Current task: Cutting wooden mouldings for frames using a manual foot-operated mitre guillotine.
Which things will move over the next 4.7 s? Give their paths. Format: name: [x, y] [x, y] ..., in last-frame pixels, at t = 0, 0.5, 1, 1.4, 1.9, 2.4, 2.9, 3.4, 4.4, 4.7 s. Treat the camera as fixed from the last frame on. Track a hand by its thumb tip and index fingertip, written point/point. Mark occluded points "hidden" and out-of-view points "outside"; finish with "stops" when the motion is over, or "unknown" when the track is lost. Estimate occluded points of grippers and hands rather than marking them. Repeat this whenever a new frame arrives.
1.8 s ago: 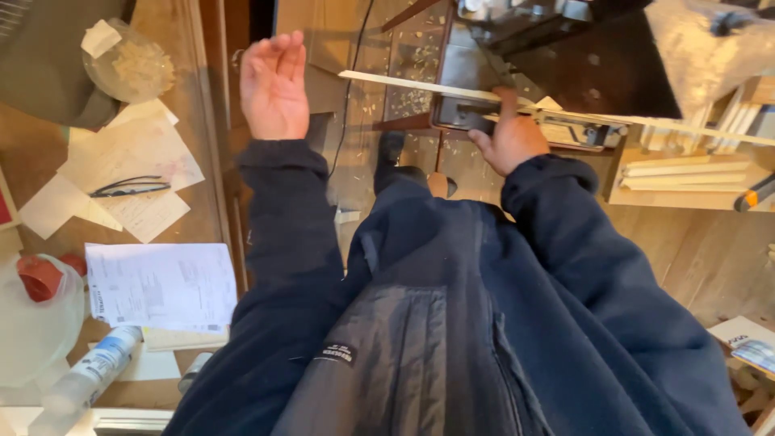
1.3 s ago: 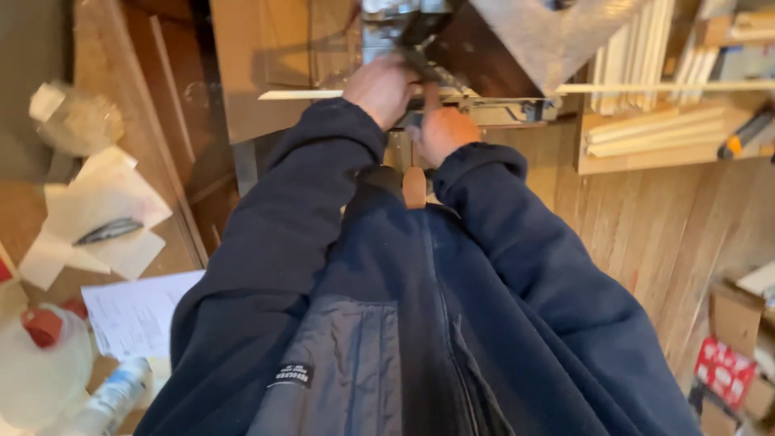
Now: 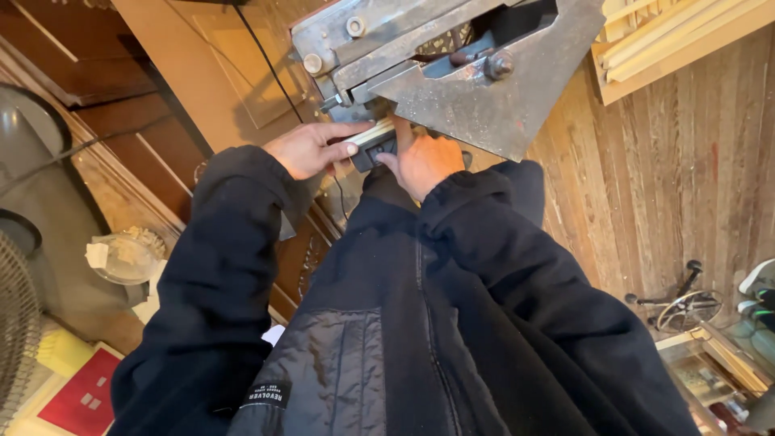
long pale wooden moulding: [624, 13] [386, 132] [612, 45] [590, 51] [597, 54] [603, 53] [604, 52] [629, 81] stops
short mitred wooden moulding: hidden hidden hidden [377, 154] [373, 159] [372, 159] [369, 159] [369, 163] [413, 314] [492, 319]
short mitred wooden moulding: [369, 130] [373, 132] [371, 135] [373, 136] [370, 137] [371, 136] [369, 135] [370, 137] [404, 269] [467, 267]
left hand: [352, 147]/[370, 123] [353, 148]/[374, 124] [335, 162]/[352, 141] [335, 165]/[353, 146] [333, 163]/[351, 144] [332, 163]/[349, 144] [330, 162]/[347, 141] [332, 158]/[348, 137] [382, 277]/[395, 255] [446, 292]/[464, 268]
right hand: [382, 157]/[400, 106] [380, 153]/[404, 103] [389, 160]/[410, 110] [389, 161]/[408, 110] [387, 165]/[406, 109] [386, 167]/[405, 111] [385, 166]/[403, 112] [385, 162]/[406, 107] [452, 251]/[456, 234] [526, 251]/[530, 229]

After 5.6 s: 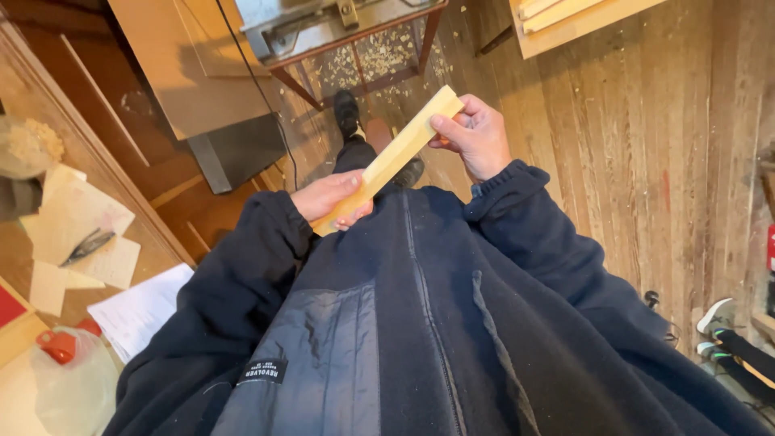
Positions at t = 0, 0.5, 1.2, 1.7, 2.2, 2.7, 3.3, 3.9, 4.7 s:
short mitred wooden moulding: [387, 161] [391, 116] [490, 45] [573, 16] outside stops
short mitred wooden moulding: [385, 157] [370, 115] [448, 47] [386, 25] [486, 68] [484, 63] [442, 85] [492, 95] [486, 59]
small wooden offcut: hidden hidden hidden outside outside outside outside [423, 43] outside
left hand: [357, 177]/[372, 191] [342, 153]/[362, 152] [382, 87]/[400, 67] [363, 77]/[370, 51] [444, 90]/[443, 78] [445, 92]/[443, 84] [403, 119]/[405, 108] [443, 128]/[441, 121] [450, 96]/[442, 93]
right hand: [436, 117]/[439, 112] [453, 85]/[462, 80] [466, 67]/[454, 82] [582, 7]/[565, 25] outside outside outside [458, 102]/[452, 112] outside

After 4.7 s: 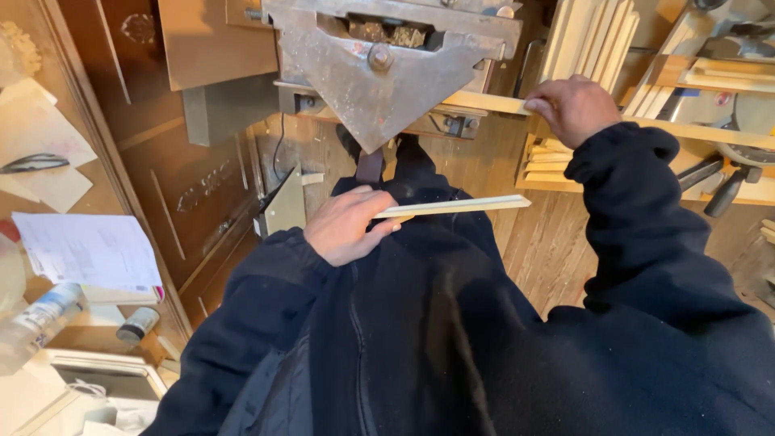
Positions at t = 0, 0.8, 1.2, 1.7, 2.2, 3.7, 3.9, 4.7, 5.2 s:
long pale wooden moulding: [630, 124] [625, 120] [601, 133] [504, 227] [425, 250] [408, 237] [420, 234] [450, 252] [424, 267]
short mitred wooden moulding: [442, 207] [448, 208] [459, 213] [393, 189] [310, 178] [270, 154] [276, 157] [252, 153] [253, 146]
left hand: [396, 227]/[392, 216] [402, 231]/[396, 216] [390, 218]/[388, 207] [329, 205]/[331, 195] [269, 202]/[265, 202] [264, 193]/[251, 189] [270, 195]/[258, 191] [251, 196]/[239, 189] [248, 189]/[239, 182]
right hand: [527, 103]/[533, 101] [529, 115]/[547, 103] [524, 134]/[534, 131] [422, 208]/[420, 195] [386, 227]/[395, 210] [397, 222]/[412, 207] [406, 222]/[417, 208] [403, 225]/[416, 212] [395, 232]/[407, 221]

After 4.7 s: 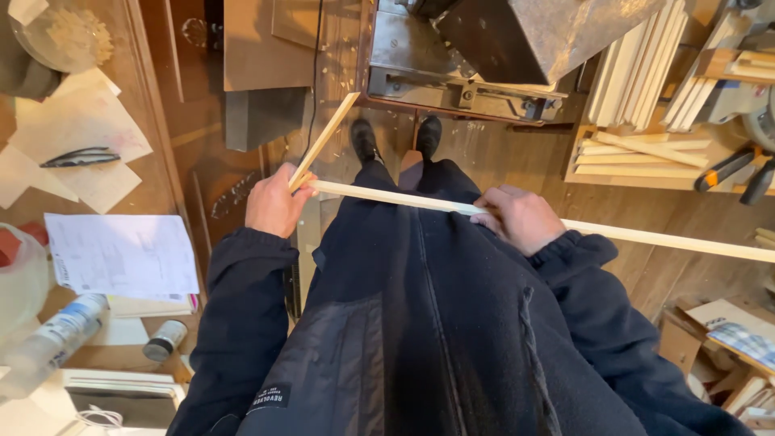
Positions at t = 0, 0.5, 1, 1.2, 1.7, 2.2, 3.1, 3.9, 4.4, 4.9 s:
long pale wooden moulding: [567, 225] [550, 239] [537, 239] [546, 219] [602, 123] [633, 109] [595, 95] [619, 93] [615, 86] [616, 85]
short mitred wooden moulding: [320, 144] [321, 138] [315, 130] [304, 106] [323, 22] outside [333, 88] [408, 63] [414, 49] [419, 53]
left hand: [315, 188]/[304, 180] [311, 181]/[302, 173] [307, 172]/[300, 163] [302, 151]/[296, 142] [335, 80]/[328, 71] [334, 68]/[331, 58] [327, 107]/[355, 98] [396, 81]/[406, 51] [409, 54]/[420, 37] [388, 50]/[432, 41]
right hand: [474, 218]/[483, 205] [466, 223]/[475, 214] [466, 222]/[477, 210] [497, 213]/[505, 198] [570, 126]/[571, 115] [565, 107]/[575, 101] [575, 102]/[586, 73] [571, 99]/[581, 86] [575, 94]/[586, 71] [566, 89]/[581, 82]

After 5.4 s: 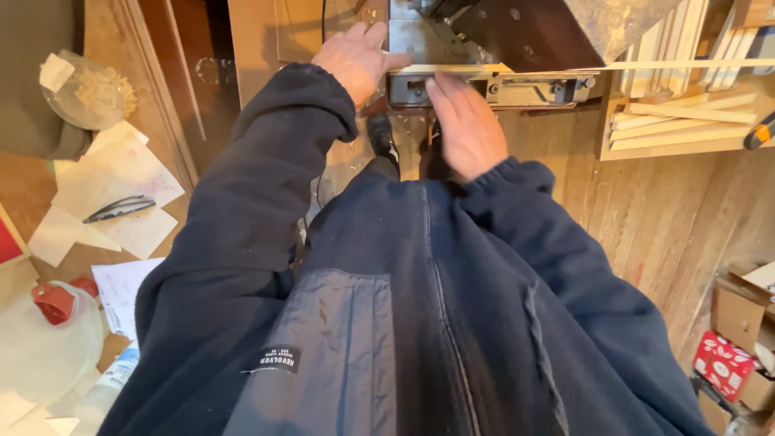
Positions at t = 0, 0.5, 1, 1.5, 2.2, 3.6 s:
long pale wooden moulding: [581, 67] [520, 83] [497, 89] [490, 96] [496, 97] [511, 85]
short mitred wooden moulding: [406, 67] [250, 89] [305, 108] [316, 100] [306, 100] [296, 99]
left hand: [375, 72]/[410, 57] [285, 74]/[269, 58] [305, 92]/[306, 58] [321, 86]/[323, 70] [311, 86]/[311, 76] [300, 82]/[301, 72]
right hand: [448, 119]/[432, 82] [436, 91]/[418, 66] [430, 87]/[419, 74] [434, 83]/[422, 74] [440, 80]/[430, 72] [440, 79]/[438, 73]

